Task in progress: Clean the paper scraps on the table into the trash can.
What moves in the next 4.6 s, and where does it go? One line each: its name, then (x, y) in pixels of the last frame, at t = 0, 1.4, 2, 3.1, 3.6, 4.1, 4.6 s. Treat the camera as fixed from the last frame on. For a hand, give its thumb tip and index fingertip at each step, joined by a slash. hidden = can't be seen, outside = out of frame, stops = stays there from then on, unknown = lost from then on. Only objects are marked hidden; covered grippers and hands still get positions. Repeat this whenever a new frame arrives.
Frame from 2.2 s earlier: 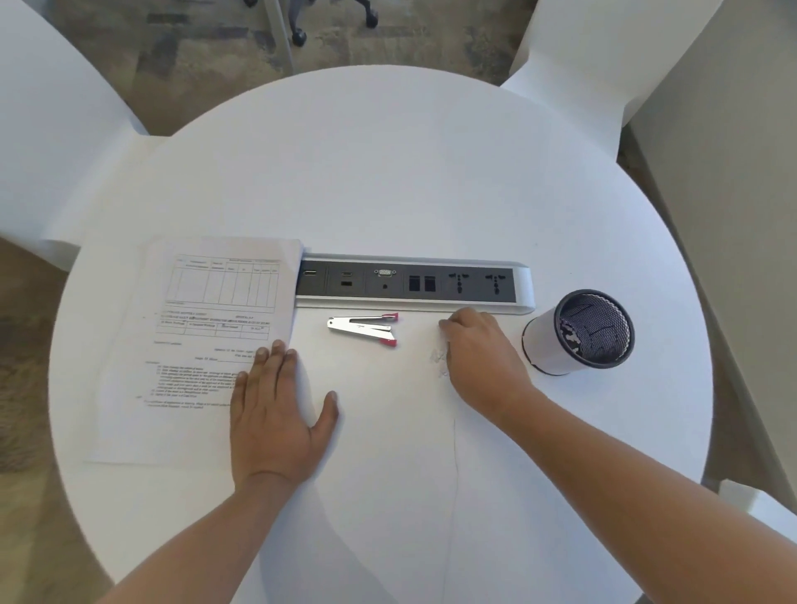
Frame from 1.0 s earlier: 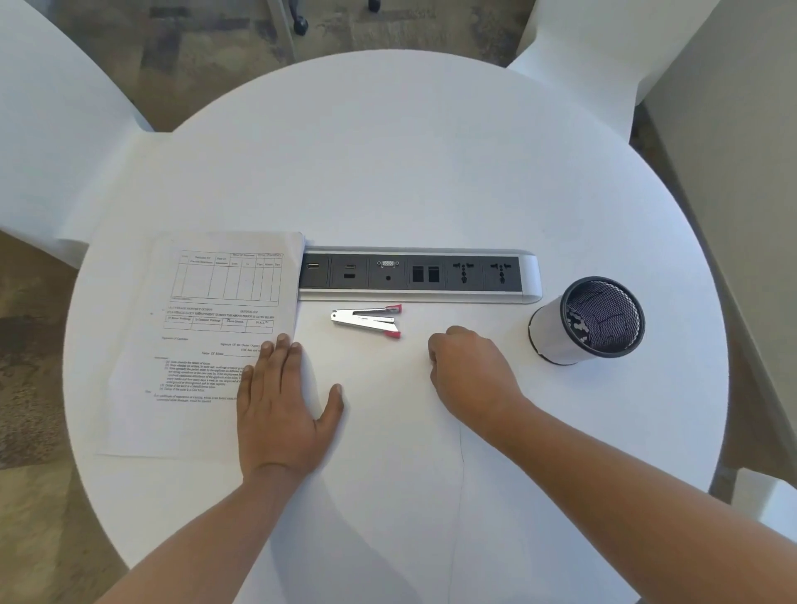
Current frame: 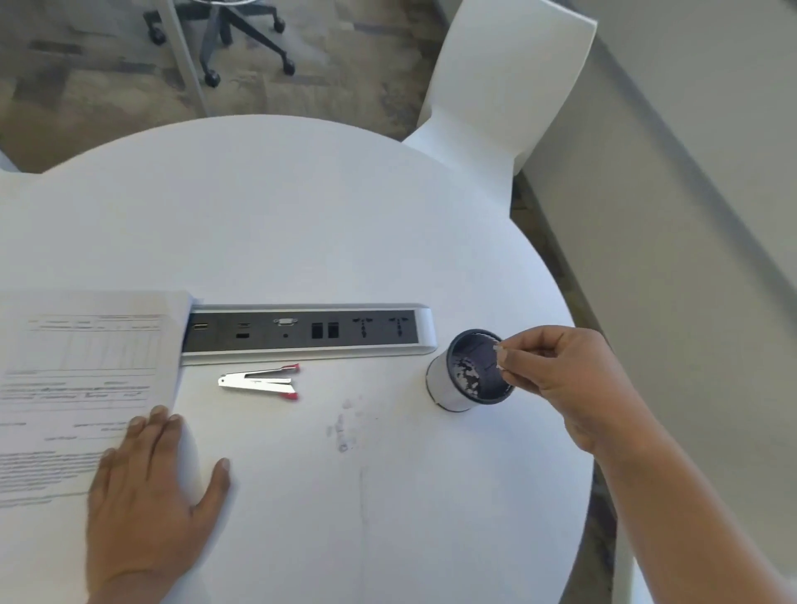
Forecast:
small bunch of paper scraps: (342, 445) (342, 445) (342, 445) (358, 432) (482, 368) (499, 354) hidden
right hand: (499, 359)/(501, 359) (382, 412)/(362, 416) (384, 409)/(366, 401) (361, 431)/(362, 429) (490, 365)/(486, 362) (507, 358)/(487, 346) (507, 360)/(485, 347)

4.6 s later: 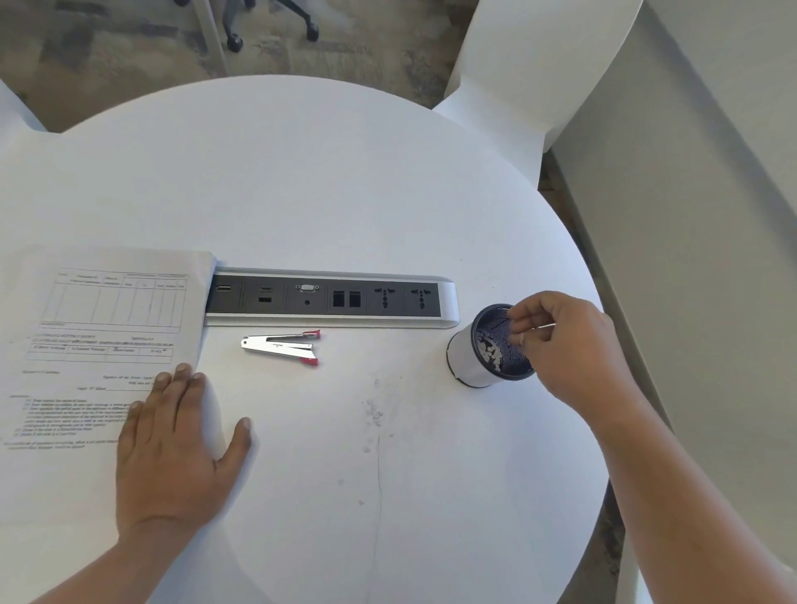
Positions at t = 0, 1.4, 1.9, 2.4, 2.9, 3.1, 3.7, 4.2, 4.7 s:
small bunch of paper scraps: (372, 413) (372, 413) (372, 413) (372, 413) (372, 413) (372, 413) (347, 402) (420, 372) (513, 334)
right hand: (534, 336)/(511, 321) (419, 392)/(391, 365) (429, 398)/(424, 386) (402, 403)/(396, 380) (384, 403)/(405, 395) (395, 395)/(385, 389) (370, 402)/(363, 408) (368, 401)/(362, 399) (519, 338)/(517, 333)

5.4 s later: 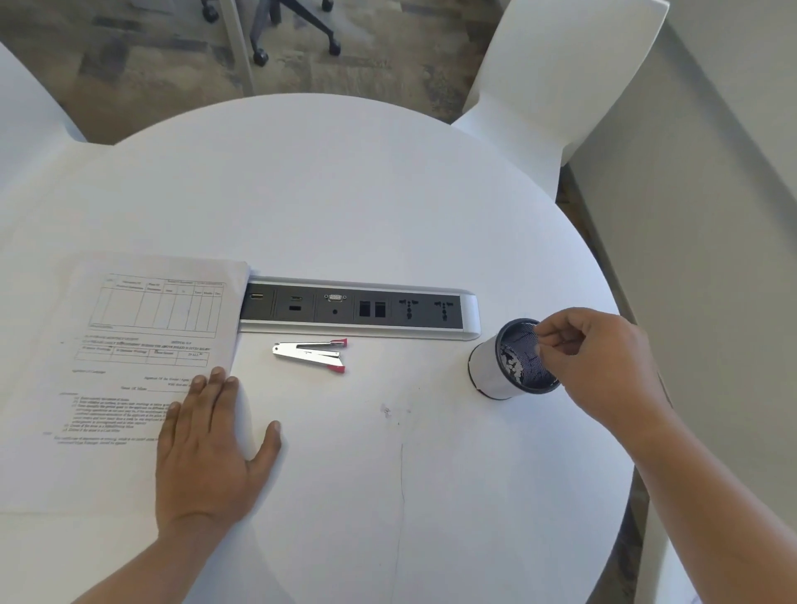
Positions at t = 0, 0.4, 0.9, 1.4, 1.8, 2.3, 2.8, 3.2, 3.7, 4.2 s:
small bunch of paper scraps: (386, 411) (386, 411) (386, 411) hidden hidden hidden (546, 347) (552, 339) hidden hidden
right hand: (549, 347)/(538, 337) (534, 346)/(525, 331) (424, 417)/(413, 410) (403, 409)/(384, 405) (404, 416)/(388, 428) (388, 409)/(383, 405) (548, 348)/(546, 344) (562, 345)/(548, 338) (540, 355)/(541, 315) (540, 356)/(524, 341)

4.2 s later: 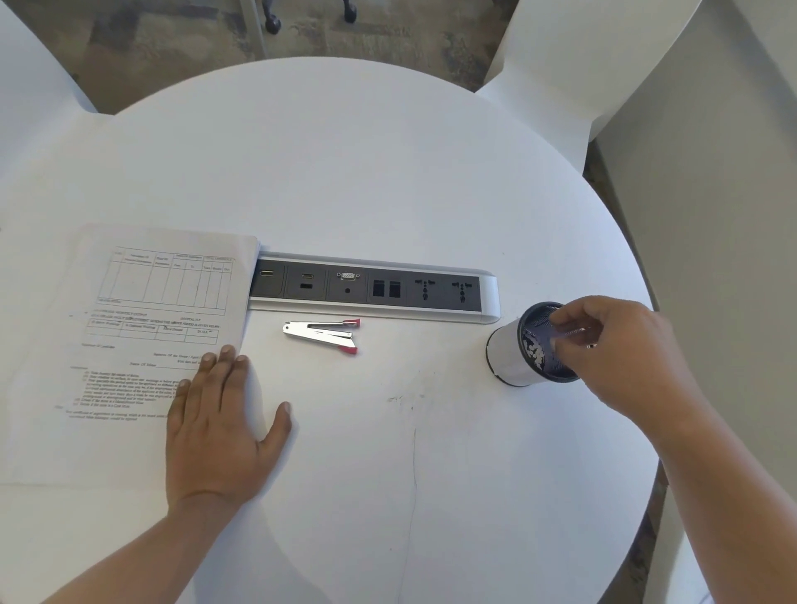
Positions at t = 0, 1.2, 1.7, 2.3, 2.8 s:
small bunch of paper scraps: (395, 400) (395, 400) (403, 394) (415, 387) (567, 342)
right hand: (568, 342)/(551, 325) (422, 392)/(403, 377) (411, 407)/(397, 420) (414, 386)/(414, 382) (583, 351)/(565, 337)

